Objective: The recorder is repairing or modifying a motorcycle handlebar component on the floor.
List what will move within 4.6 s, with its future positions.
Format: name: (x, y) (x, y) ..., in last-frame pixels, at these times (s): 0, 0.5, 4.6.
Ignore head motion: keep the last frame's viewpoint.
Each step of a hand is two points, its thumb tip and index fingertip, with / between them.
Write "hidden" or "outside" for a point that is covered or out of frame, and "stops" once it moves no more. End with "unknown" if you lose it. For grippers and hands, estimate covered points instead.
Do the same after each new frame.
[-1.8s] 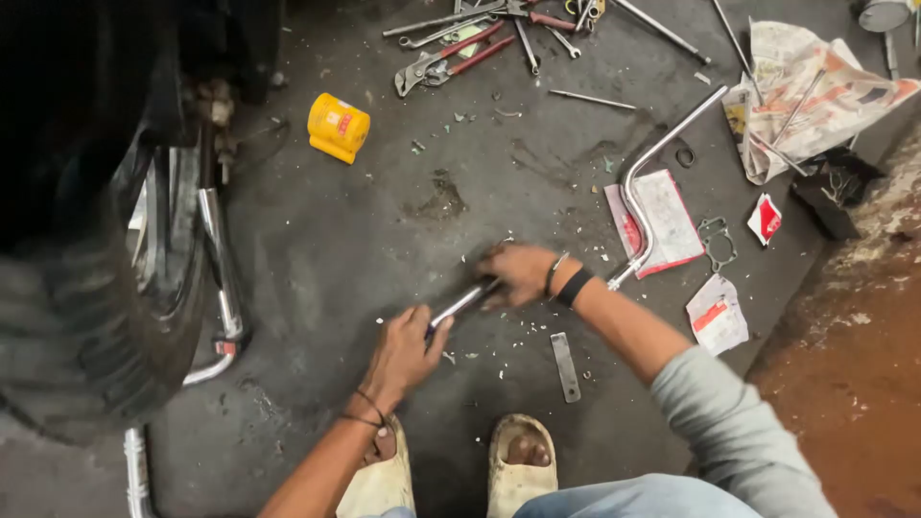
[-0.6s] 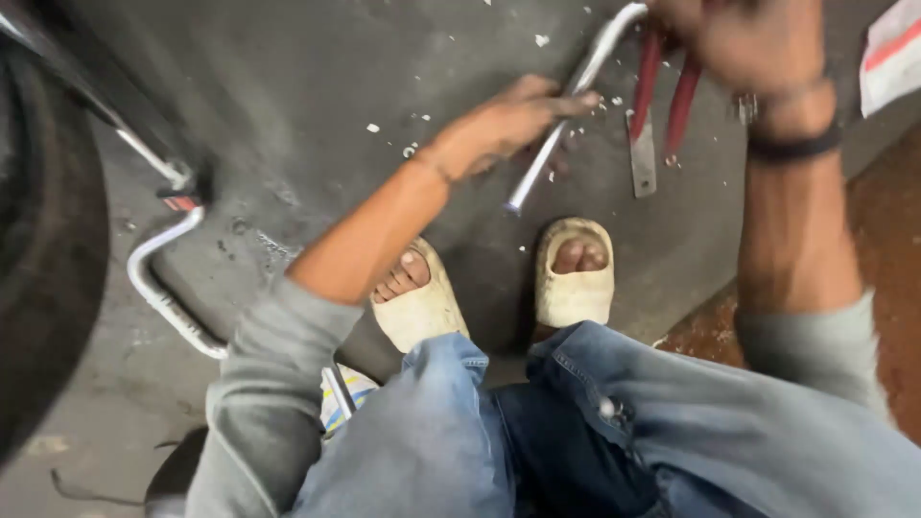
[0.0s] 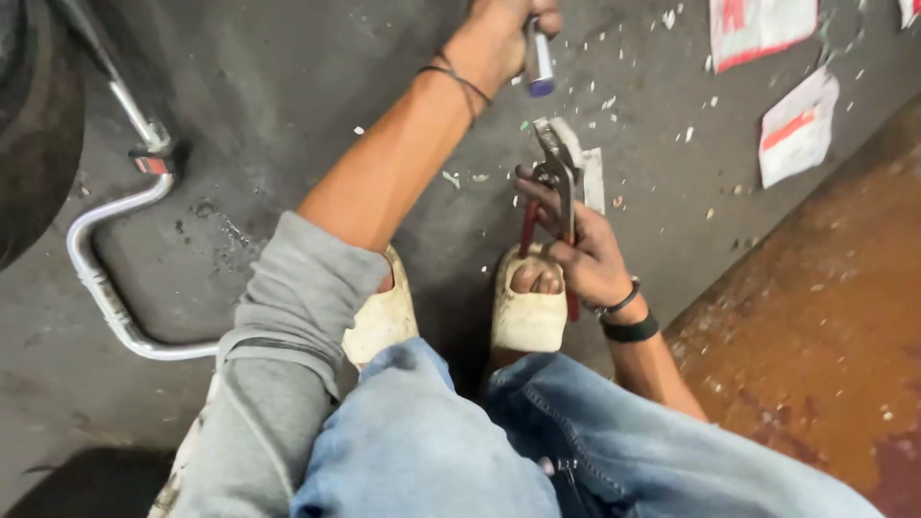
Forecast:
chrome handlebar with blue end plug: (538, 58) (576, 53) (601, 113)
red-handled groove-joint pliers: (555, 209) (571, 238) (598, 227)
left hand: outside outside (518, 81)/(509, 96)
right hand: (549, 256)/(518, 192) (573, 258)/(545, 188) (607, 258)/(577, 216)

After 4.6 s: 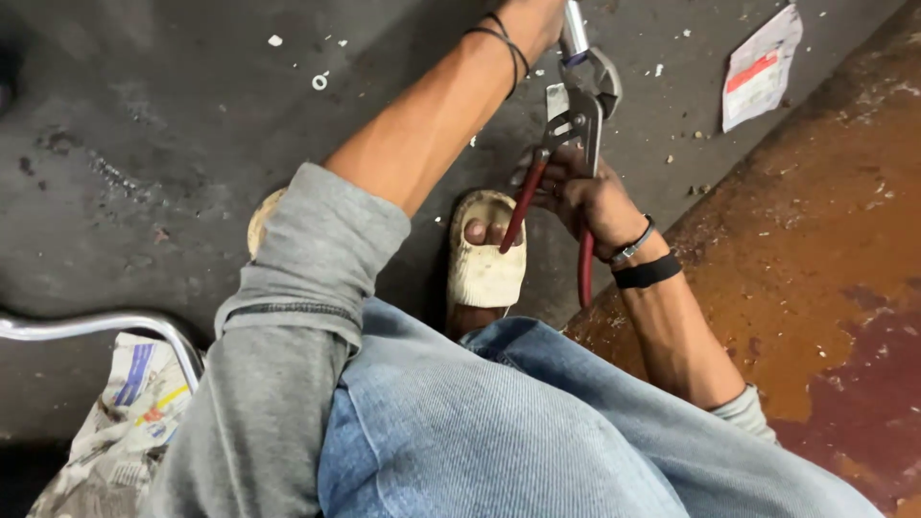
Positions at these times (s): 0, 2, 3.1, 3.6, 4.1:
chrome handlebar with blue end plug: (574, 29) hidden outside outside outside
red-handled groove-joint pliers: (573, 165) (625, 193) (694, 85) (639, 109) (601, 113)
right hand: (571, 205)/(540, 156) (610, 192)/(604, 209) (662, 85)/(643, 111) (617, 97)/(630, 79) (602, 104)/(585, 113)

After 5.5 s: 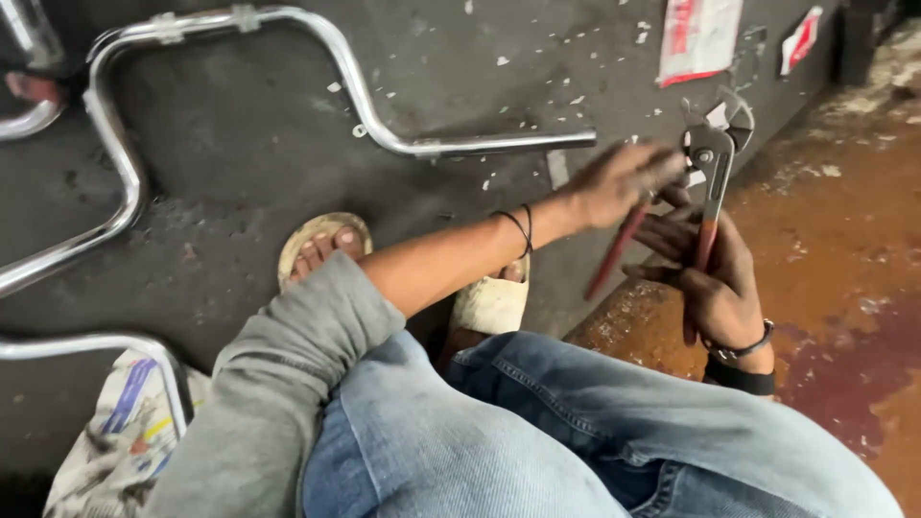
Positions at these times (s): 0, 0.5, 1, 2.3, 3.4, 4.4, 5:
chrome handlebar with blue end plug: (206, 22) (206, 22) (214, 37) (399, 148) (388, 135) stops
red-handled groove-joint pliers: (688, 209) (671, 174) (605, 236) (602, 208) (637, 223) (610, 231) (600, 223)
left hand: (683, 175)/(673, 177) (694, 112)/(691, 131) (590, 137)/(592, 88) (590, 158)/(580, 142) (650, 187)/(645, 193) (622, 182)/(599, 183) (585, 148)/(586, 135)
right hand: (679, 279)/(674, 212) (651, 249)/(658, 206) (602, 286)/(582, 256) (590, 266)/(586, 259) (642, 294)/(618, 258) (602, 294)/(579, 232) (600, 284)/(582, 225)

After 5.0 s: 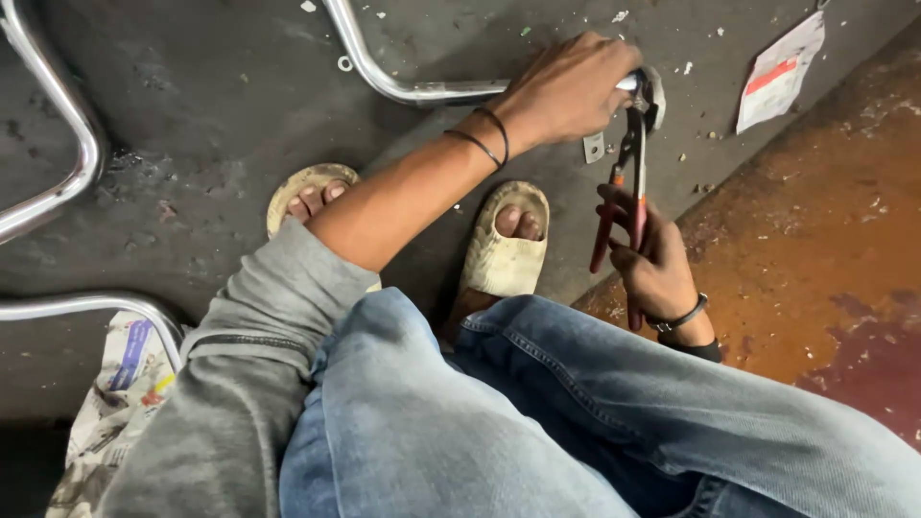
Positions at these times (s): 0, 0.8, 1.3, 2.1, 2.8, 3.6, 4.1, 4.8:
chrome handlebar with blue end plug: (381, 83) (382, 86) (387, 86) (388, 84) outside outside (227, 12) outside
red-handled groove-joint pliers: (630, 187) (634, 186) (632, 180) (636, 165) (617, 170) (611, 141) stops
flat metal strip: (593, 145) (593, 145) (593, 145) (593, 145) (593, 145) (641, 152) (605, 143) (610, 88)
left hand: (619, 94)/(622, 77) (625, 99)/(616, 73) (616, 104)/(603, 85) (603, 100)/(578, 90) (606, 109)/(591, 77) (556, 142)/(514, 116) (556, 150)/(514, 128) (530, 1)/outside
right hand: (625, 259)/(609, 189) (634, 264)/(609, 189) (606, 217)/(607, 199) (608, 192)/(618, 197) (602, 187)/(599, 209) (587, 165)/(622, 142) (569, 164)/(601, 143) (687, 64)/(709, 32)

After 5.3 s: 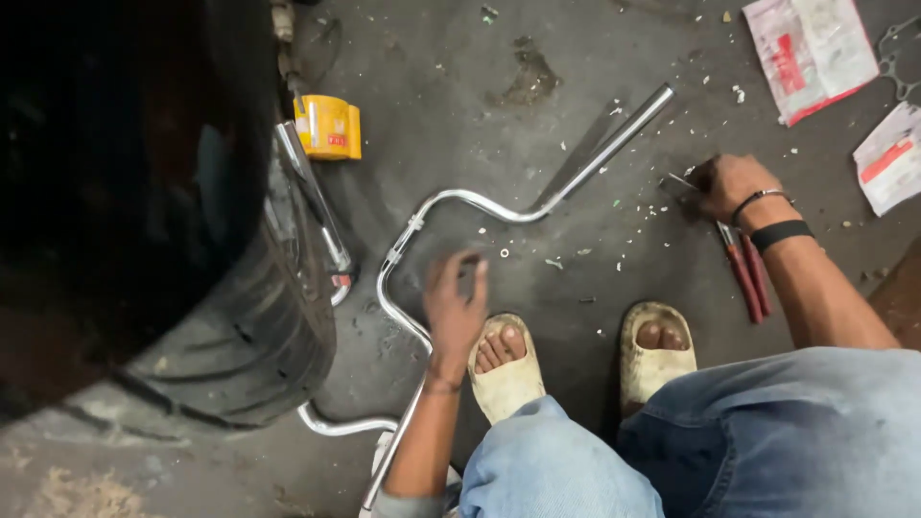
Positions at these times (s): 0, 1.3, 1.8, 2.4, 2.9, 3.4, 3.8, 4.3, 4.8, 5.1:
chrome handlebar with blue end plug: (404, 239) (509, 137) outside outside outside (460, 2) (464, 12) (473, 0) outside outside
thin steel rod: outside outside outside outside outside outside (786, 27) (774, 53) (779, 37) (780, 36)
flat metal strip: (684, 181) hidden (725, 100) stops
right hand: (694, 202)/(692, 186) (673, 99)/(678, 89) outside outside outside unknown

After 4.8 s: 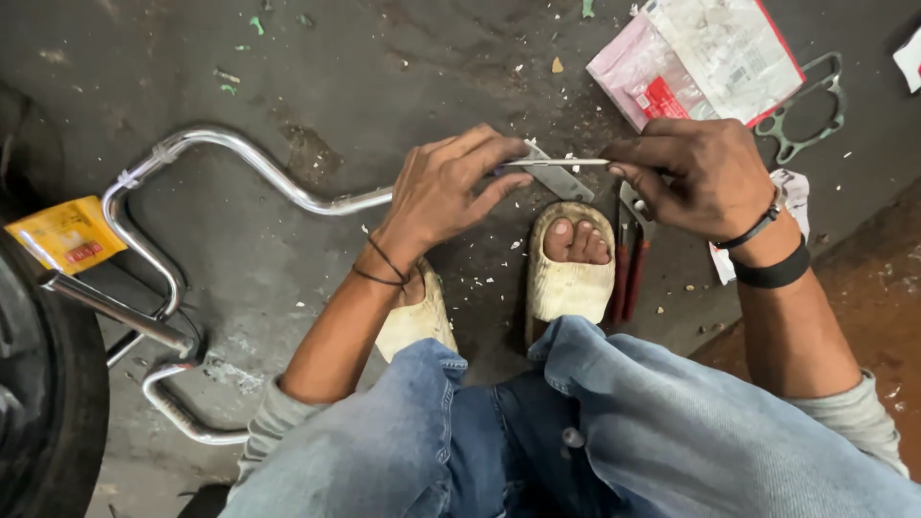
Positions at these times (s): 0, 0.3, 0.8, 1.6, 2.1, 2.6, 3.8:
chrome handlebar with blue end plug: (144, 165) (145, 169) (122, 175) (121, 184) (127, 167) (147, 170) (130, 187)
red-handled groove-joint pliers: (629, 256) (629, 256) (629, 256) (629, 256) (629, 256) (645, 238) (841, 70)
thin steel rod: (583, 161) (584, 161) (600, 153) (640, 135) (620, 134) (645, 85) (632, 83)
left hand: (525, 182)/(518, 152) (520, 170)/(512, 155) (539, 170)/(543, 140) (546, 163)/(534, 158) (553, 162)/(538, 158) (546, 131)/(521, 134) (541, 134)/(514, 138)
right hand: (622, 172)/(613, 154) (620, 172)/(614, 154) (636, 162)/(620, 143) (683, 129)/(658, 123) (677, 131)/(656, 118) (625, 281)/(663, 247) (746, 137)/(769, 126)

